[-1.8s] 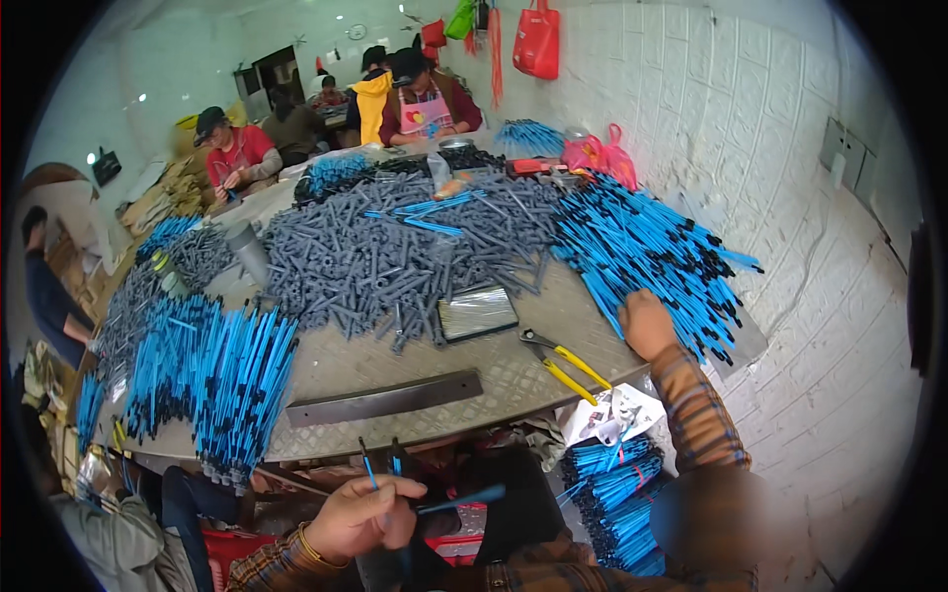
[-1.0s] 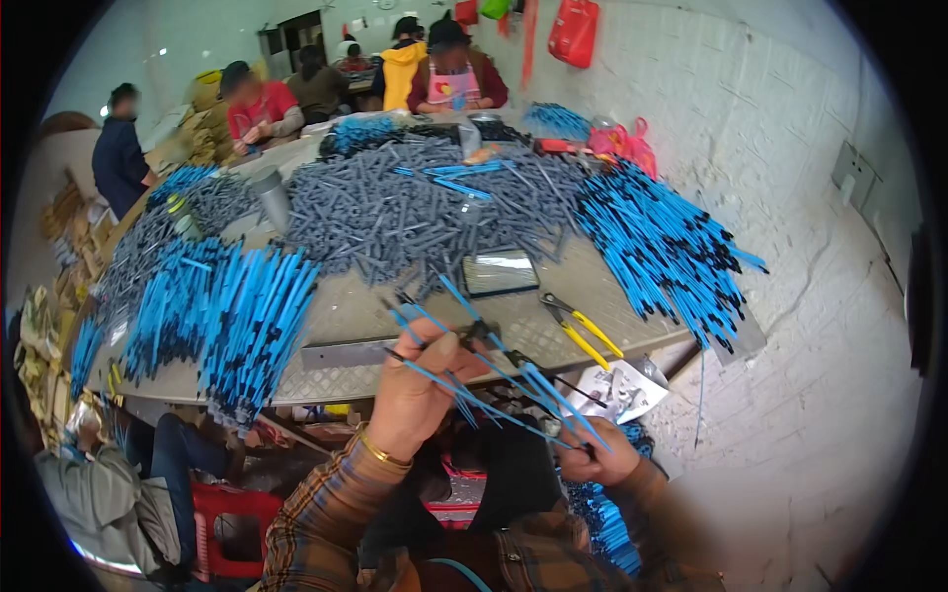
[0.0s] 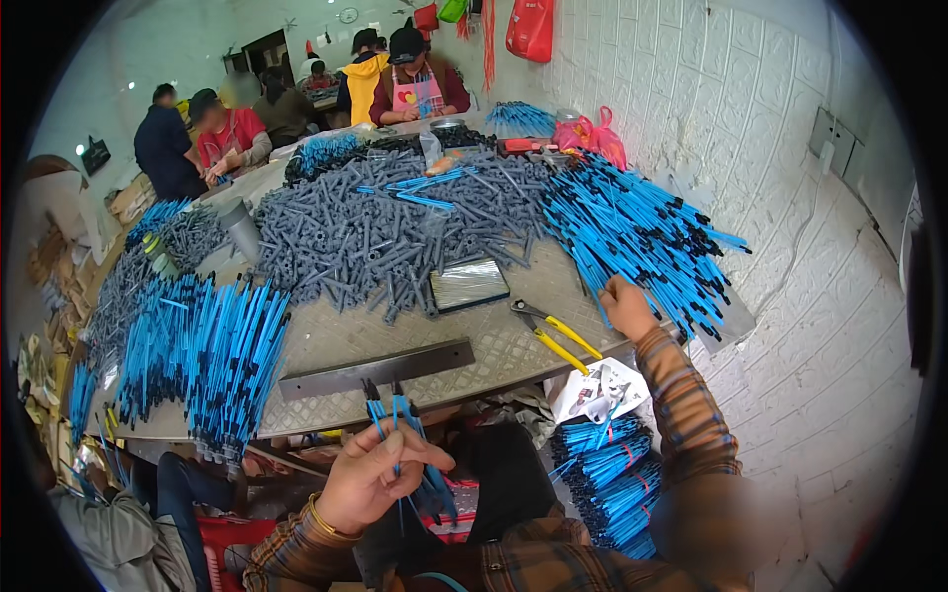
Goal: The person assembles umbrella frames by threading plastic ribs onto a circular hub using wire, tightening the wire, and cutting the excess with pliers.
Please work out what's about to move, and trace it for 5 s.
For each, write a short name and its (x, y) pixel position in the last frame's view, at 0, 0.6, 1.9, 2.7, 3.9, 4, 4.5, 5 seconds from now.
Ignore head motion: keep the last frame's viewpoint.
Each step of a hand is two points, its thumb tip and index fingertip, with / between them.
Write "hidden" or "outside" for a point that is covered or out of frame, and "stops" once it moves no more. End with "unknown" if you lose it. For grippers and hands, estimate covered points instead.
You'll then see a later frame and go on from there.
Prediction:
bundle of blue umbrella ribs with black tips: (407, 444) (398, 412) (375, 420) (380, 400) (405, 438) (390, 427) (391, 389) (388, 411)
left hand: (399, 438)/(422, 436) (397, 392)/(413, 365) (386, 418)/(378, 388) (398, 391)/(401, 385) (412, 439)/(426, 409) (406, 424)/(414, 393) (409, 377)/(401, 354) (392, 421)/(389, 395)
right hand: (599, 292)/(607, 296) (578, 271)/(586, 282) (556, 289)/(561, 281) (566, 432)/(556, 426) (605, 279)/(613, 275) (589, 280)/(596, 275) (521, 406)/(525, 397) (562, 256)/(576, 255)

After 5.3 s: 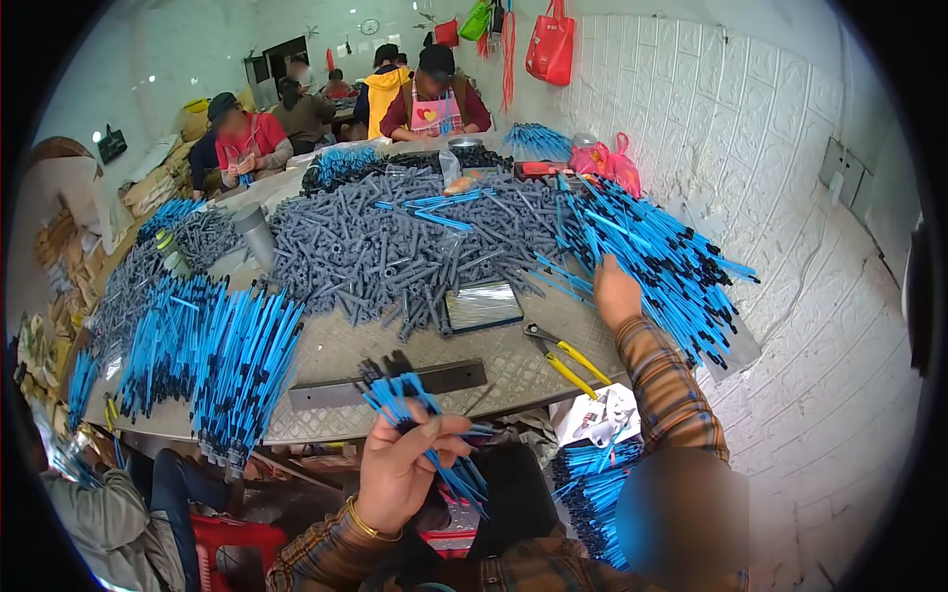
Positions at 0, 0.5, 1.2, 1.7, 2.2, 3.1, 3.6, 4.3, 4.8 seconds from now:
bundle of blue umbrella ribs with black tips: (418, 426) (390, 397) (375, 425) (369, 431) (378, 427) (414, 450) (422, 396) (375, 418) (366, 449)
left hand: (422, 421)/(427, 399) (385, 372)/(386, 358) (378, 391)/(377, 383) (383, 416)/(379, 406) (367, 429)/(379, 422) (419, 461)/(434, 433) (442, 392)/(433, 376) (400, 419)/(390, 408) (377, 467)/(379, 448)
right hand: (598, 272)/(604, 268) (557, 435)/(550, 419) (518, 500)/(521, 497) (501, 515)/(506, 509) (538, 441)/(530, 420) (623, 283)/(634, 285) (530, 418)/(537, 420) (464, 479)/(461, 463) (455, 496)/(452, 456)

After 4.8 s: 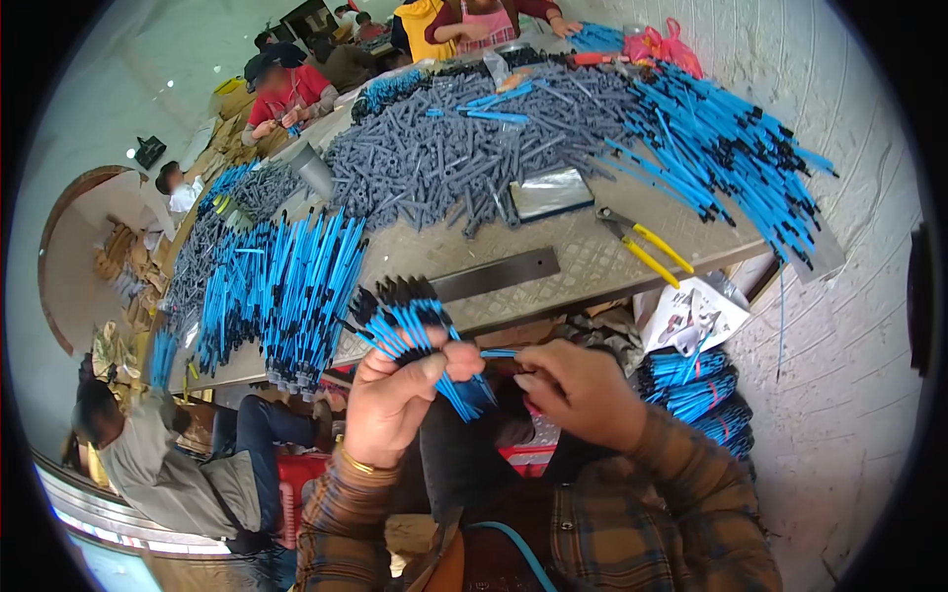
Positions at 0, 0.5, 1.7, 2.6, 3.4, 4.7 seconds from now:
bundle of blue umbrella ribs with black tips: (418, 343) (399, 472) (462, 391) (434, 327) (431, 330) (436, 335)
thin metal wire: hidden hidden hidden hidden (419, 287) (409, 308)
left hand: (430, 363)/(433, 341) (426, 426)/(466, 443) (456, 442)/(460, 420) (452, 338)/(459, 323) (447, 333)/(453, 315) (453, 343)/(463, 324)
right hand: (523, 397)/(519, 350) (481, 470)/(442, 388) (551, 188)/(548, 180) (542, 178)/(546, 175) (468, 290)/(448, 276) (453, 309)/(437, 300)

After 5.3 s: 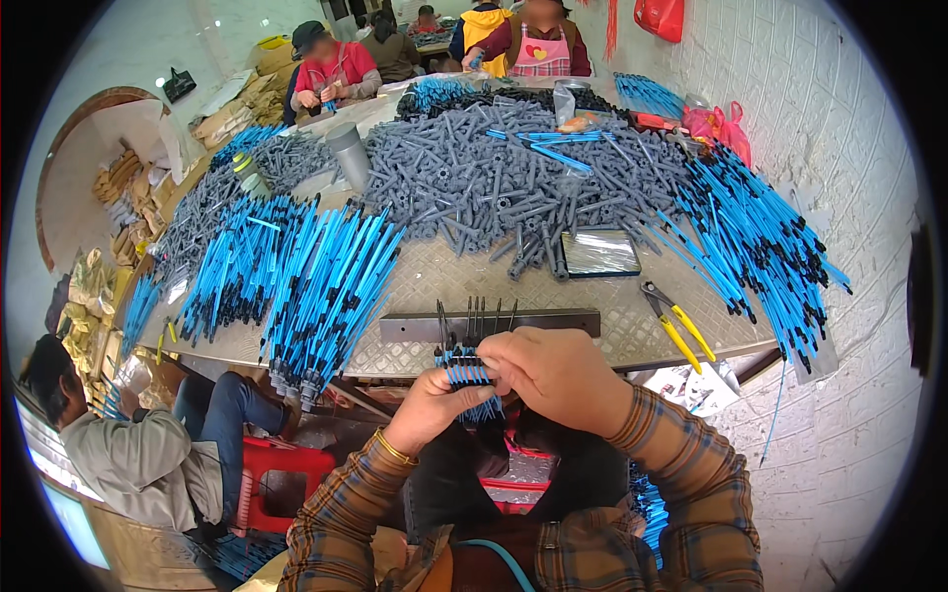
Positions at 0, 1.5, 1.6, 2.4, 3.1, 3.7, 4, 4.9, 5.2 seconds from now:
right hand: (503, 366)/(491, 354) (479, 376)/(474, 357) (475, 375)/(470, 358) (584, 246)/(588, 240) (602, 249)/(605, 245) (545, 343)/(536, 331) (530, 354)/(520, 339) (532, 362)/(520, 347) (524, 364)/(509, 343)

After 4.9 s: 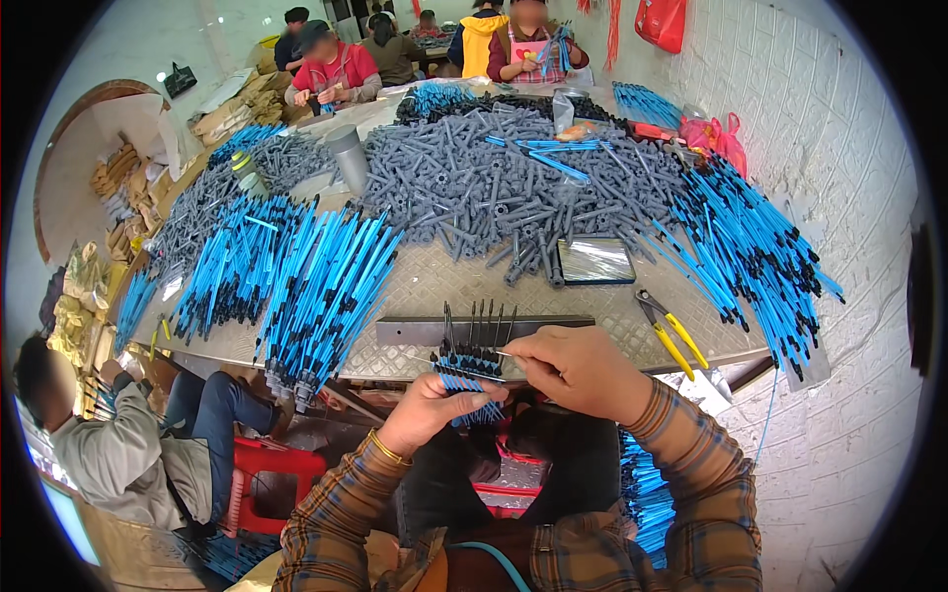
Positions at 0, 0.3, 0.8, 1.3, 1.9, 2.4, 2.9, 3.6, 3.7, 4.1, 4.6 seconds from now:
right hand: (527, 366)/(516, 351) (520, 368)/(505, 347) (502, 372)/(486, 348) (496, 375)/(484, 353) (493, 375)/(482, 356) (488, 365)/(475, 350) (480, 361)/(468, 345) (484, 351)/(465, 338) (485, 351)/(465, 337) (484, 349)/(462, 336) (470, 358)/(456, 345)

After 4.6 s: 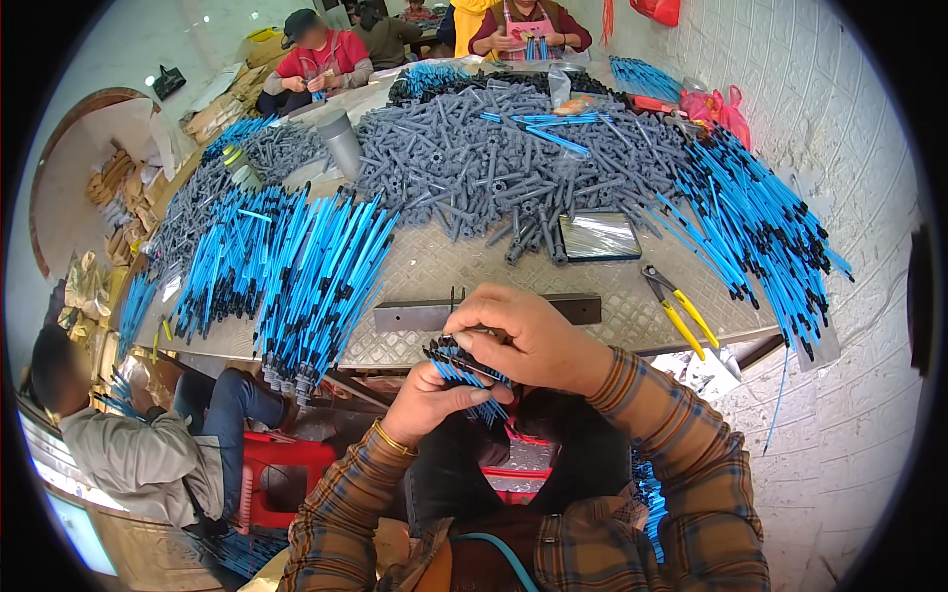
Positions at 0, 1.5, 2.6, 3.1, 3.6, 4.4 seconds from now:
thin metal wire: hidden (456, 362) (463, 340) stops
thin metal wire: hidden hidden hidden (539, 299) (530, 292) (484, 289)
right hand: (471, 343)/(455, 330) (561, 268)/(568, 263) (601, 235)/(603, 231) (570, 307)/(558, 295) (566, 301)/(555, 291) (512, 293)/(504, 289)

